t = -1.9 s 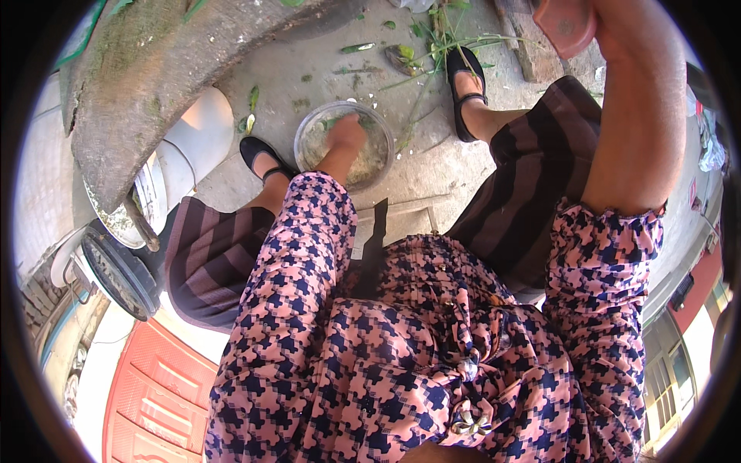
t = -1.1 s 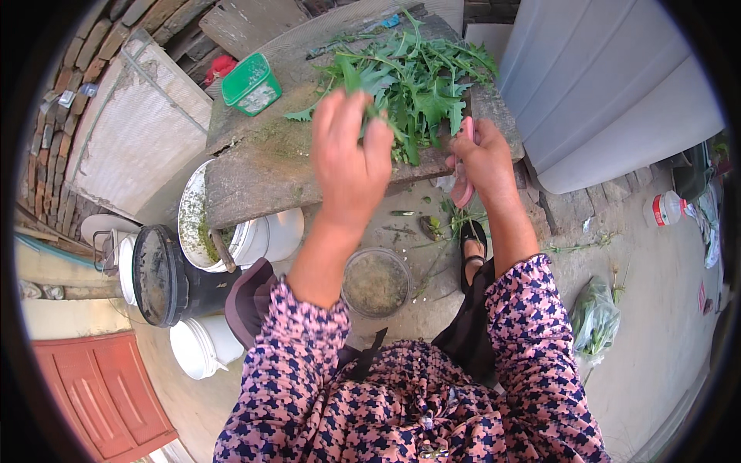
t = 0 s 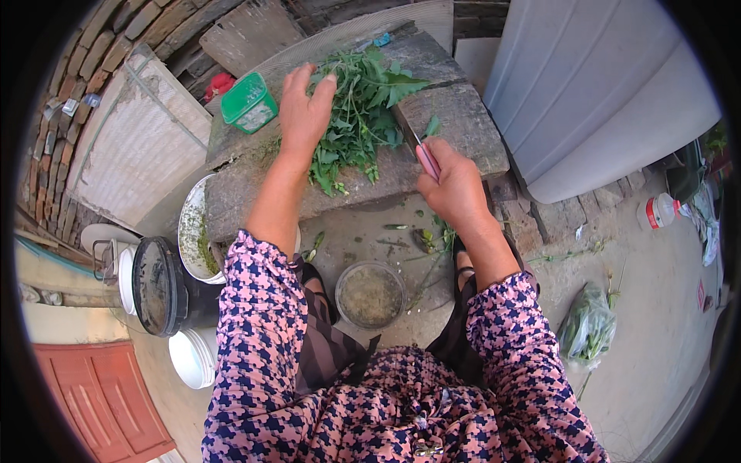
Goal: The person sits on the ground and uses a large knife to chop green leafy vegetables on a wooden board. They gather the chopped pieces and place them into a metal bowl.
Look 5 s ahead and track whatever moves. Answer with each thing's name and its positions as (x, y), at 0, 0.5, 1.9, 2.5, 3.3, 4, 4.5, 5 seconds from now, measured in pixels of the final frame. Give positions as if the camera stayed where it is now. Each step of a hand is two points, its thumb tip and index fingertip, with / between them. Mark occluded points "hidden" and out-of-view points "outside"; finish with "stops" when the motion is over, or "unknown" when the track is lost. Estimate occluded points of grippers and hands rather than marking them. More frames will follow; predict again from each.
cleaver with pink handle: (412, 135) (408, 114) (473, 98) (452, 105) (459, 109) (456, 117) (446, 120) (445, 121)
bunch of leafy greens: (353, 116) (334, 123) (350, 121) (345, 124) (353, 125) (354, 129) (360, 126) (362, 132)
left hand: (339, 82)/(310, 65) (364, 122)/(353, 92) (371, 122)/(332, 92) (323, 73)/(318, 58) (381, 65)/(379, 50) (353, 119)/(363, 97) (370, 80)/(358, 47) (394, 97)/(395, 77)
right hand: (426, 172)/(428, 153) (427, 167)/(427, 150) (484, 129)/(479, 120) (467, 139)/(464, 129) (467, 137)/(466, 131) (459, 140)/(458, 135) (451, 144)/(450, 135) (446, 148)/(447, 141)

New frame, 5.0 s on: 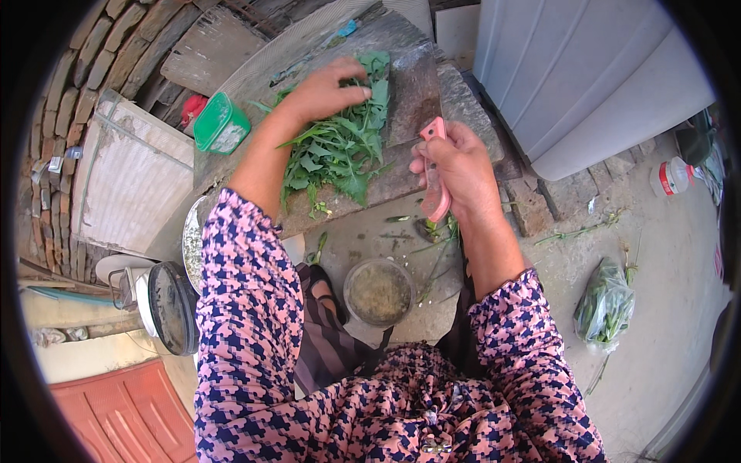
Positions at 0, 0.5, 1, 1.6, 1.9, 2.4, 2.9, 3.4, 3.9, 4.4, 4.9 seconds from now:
cleaver with pink handle: (419, 111) (386, 133) (376, 148) (414, 128) (419, 120) (333, 115) (303, 129) (321, 107) (412, 86) (413, 83) (336, 93)
bunch of leafy greens: (338, 133) (321, 125) (323, 125) (313, 129) (312, 144) (312, 157) (308, 165) (285, 142) (321, 120) (319, 120) (315, 142)
left hand: (364, 91)/(363, 67) (322, 139)/(280, 113) (323, 129)/(310, 117) (306, 138)/(291, 108) (297, 160)/(289, 148) (296, 166)/(296, 156) (304, 171)/(305, 158) (270, 136)/(260, 123) (315, 95)/(279, 99) (318, 116)/(300, 102) (324, 159)/(301, 141)
right hand: (424, 143)/(426, 134) (389, 173)/(390, 163) (388, 188)/(386, 173) (418, 162)/(422, 149) (423, 153)/(426, 149) (379, 143)/(396, 133) (345, 144)/(350, 132) (348, 130)/(360, 120) (419, 126)/(427, 133) (418, 123)/(428, 132) (376, 135)/(395, 124)

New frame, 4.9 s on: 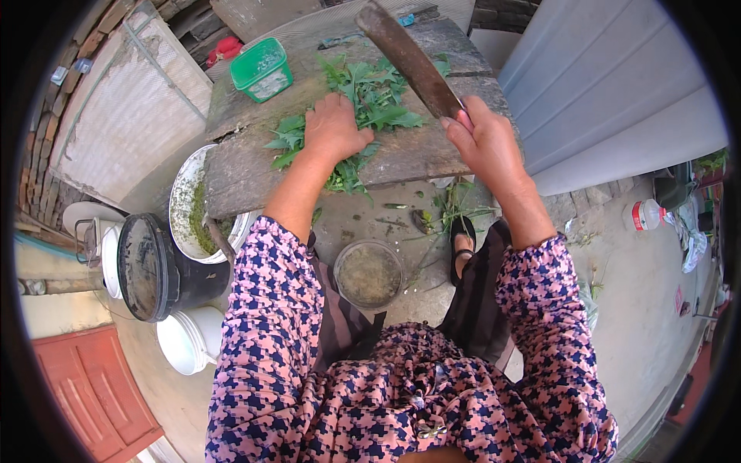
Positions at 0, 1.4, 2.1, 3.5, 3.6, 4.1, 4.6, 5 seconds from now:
cleaver with pink handle: (421, 74) (394, 59) (358, 88) (481, 100) (479, 99) (477, 100) (445, 83) (410, 80)
bunch of leafy greens: (353, 113) (355, 119) (346, 127) (346, 94) (348, 100) (355, 99) (363, 107) (356, 112)
left hand: (365, 130)/(344, 108) (376, 136)/(347, 108) (353, 121)/(341, 108) (334, 81)/(326, 63) (339, 102)/(329, 81) (357, 124)/(328, 87) (369, 106)/(343, 79) (368, 110)/(364, 94)
right hand: (448, 121)/(463, 117) (408, 85)/(421, 88) (379, 118)/(387, 110) (476, 125)/(477, 135) (473, 126)/(474, 134) (470, 127)/(473, 134) (454, 130)/(471, 139) (444, 126)/(463, 116)

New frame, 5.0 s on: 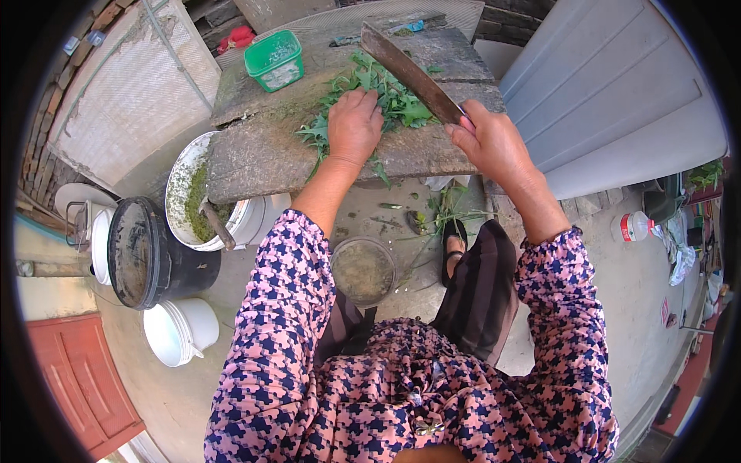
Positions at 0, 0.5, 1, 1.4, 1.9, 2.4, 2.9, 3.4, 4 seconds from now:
cleaver with pink handle: (423, 84) (409, 106) (386, 67) (412, 59) (380, 86) (394, 90) (465, 85) (509, 104) (514, 110)
bunch of leafy greens: (365, 110) (365, 111) (357, 114) (367, 111) (364, 107) (359, 107) (374, 102) (385, 111) (356, 106)
left hand: (377, 109)/(374, 93) (382, 115)/(381, 111) (389, 118)/(380, 115) (389, 120)/(381, 110) (389, 123)/(382, 115) (374, 124)/(372, 110) (381, 123)/(370, 101) (408, 68)/(420, 65) (354, 51)/(357, 42)
right hand: (452, 130)/(470, 122) (450, 135)/(457, 127) (400, 91)/(411, 94) (424, 87)/(443, 89) (405, 114)/(411, 112) (414, 114)/(422, 111) (462, 109)/(463, 120) (506, 117)/(503, 129) (512, 123)/(511, 137)

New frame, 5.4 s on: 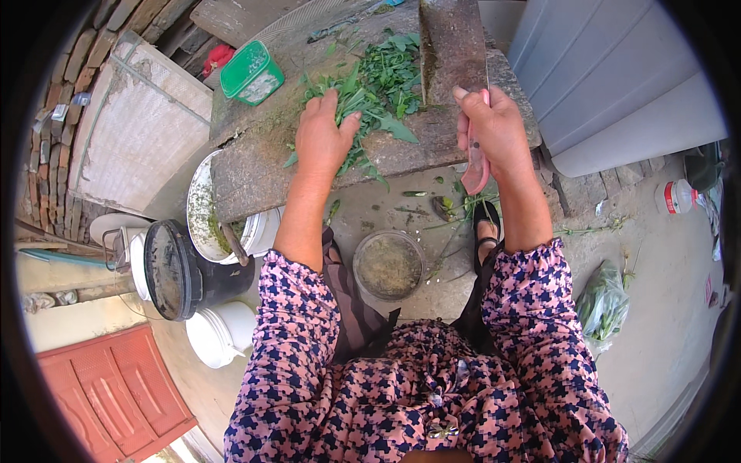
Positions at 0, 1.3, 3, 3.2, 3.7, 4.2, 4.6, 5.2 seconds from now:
cleaver with pink handle: (456, 69) (350, 87) (388, 108) (370, 110) (383, 70) (377, 97) (415, 77) (438, 92)
bunch of leafy greens: (357, 102) (354, 118) (361, 110) (356, 120) (357, 114) (356, 115) (359, 112) (341, 113)
left hand: (358, 119)/(331, 89) (376, 126)/(366, 114) (367, 127)/(360, 117) (371, 130)/(366, 126) (386, 137)/(368, 120) (373, 139)/(361, 122) (377, 139)/(361, 111) (324, 115)/(332, 93)
right hand: (457, 92)/(459, 102) (384, 111)/(402, 104) (432, 133)/(446, 124) (411, 127)/(421, 118) (395, 90)/(414, 98) (410, 127)/(425, 124) (417, 96)/(428, 101) (444, 118)/(449, 124)

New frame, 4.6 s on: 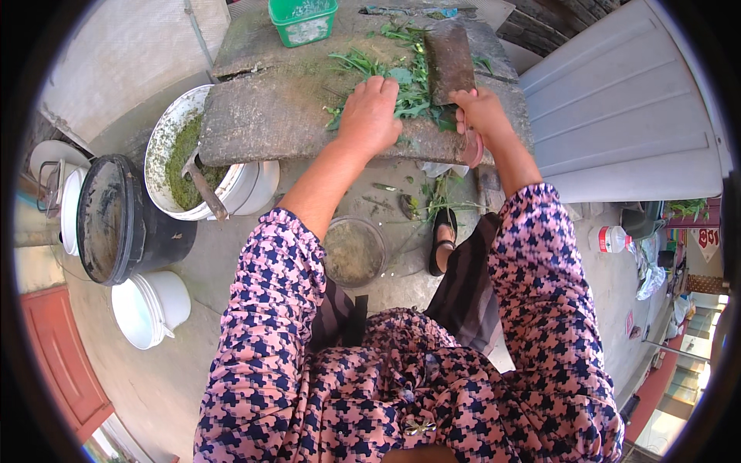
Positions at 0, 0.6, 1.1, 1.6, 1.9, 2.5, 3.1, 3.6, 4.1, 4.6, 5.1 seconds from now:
cleaver with pink handle: (454, 75) (480, 97) (475, 95) (442, 86) (435, 109) (443, 84) (445, 116) (457, 92) (446, 120) (401, 83) (441, 97)
bunch of leafy greens: (388, 87) (362, 82) (383, 84) (395, 97) (396, 109) (395, 103) (398, 109) (396, 98) (395, 112) (385, 110) (394, 111)
left hand: (396, 119)/(392, 86) (347, 77)/(358, 60) (366, 97)/(367, 68) (388, 114)/(389, 96) (396, 117)/(397, 112) (397, 125)/(398, 115) (392, 122)/(397, 111) (392, 127)/(398, 107) (393, 123)/(397, 116) (392, 126)/(394, 121) (387, 123)/(394, 108)
right hand: (449, 92)/(456, 100) (479, 121)/(478, 127) (469, 127)/(468, 132) (468, 138)/(483, 135) (469, 151)/(478, 142) (440, 102)/(450, 113) (477, 151)/(486, 148) (457, 115)/(471, 126) (478, 160)/(494, 158) (424, 119)/(440, 119) (466, 139)/(484, 140)

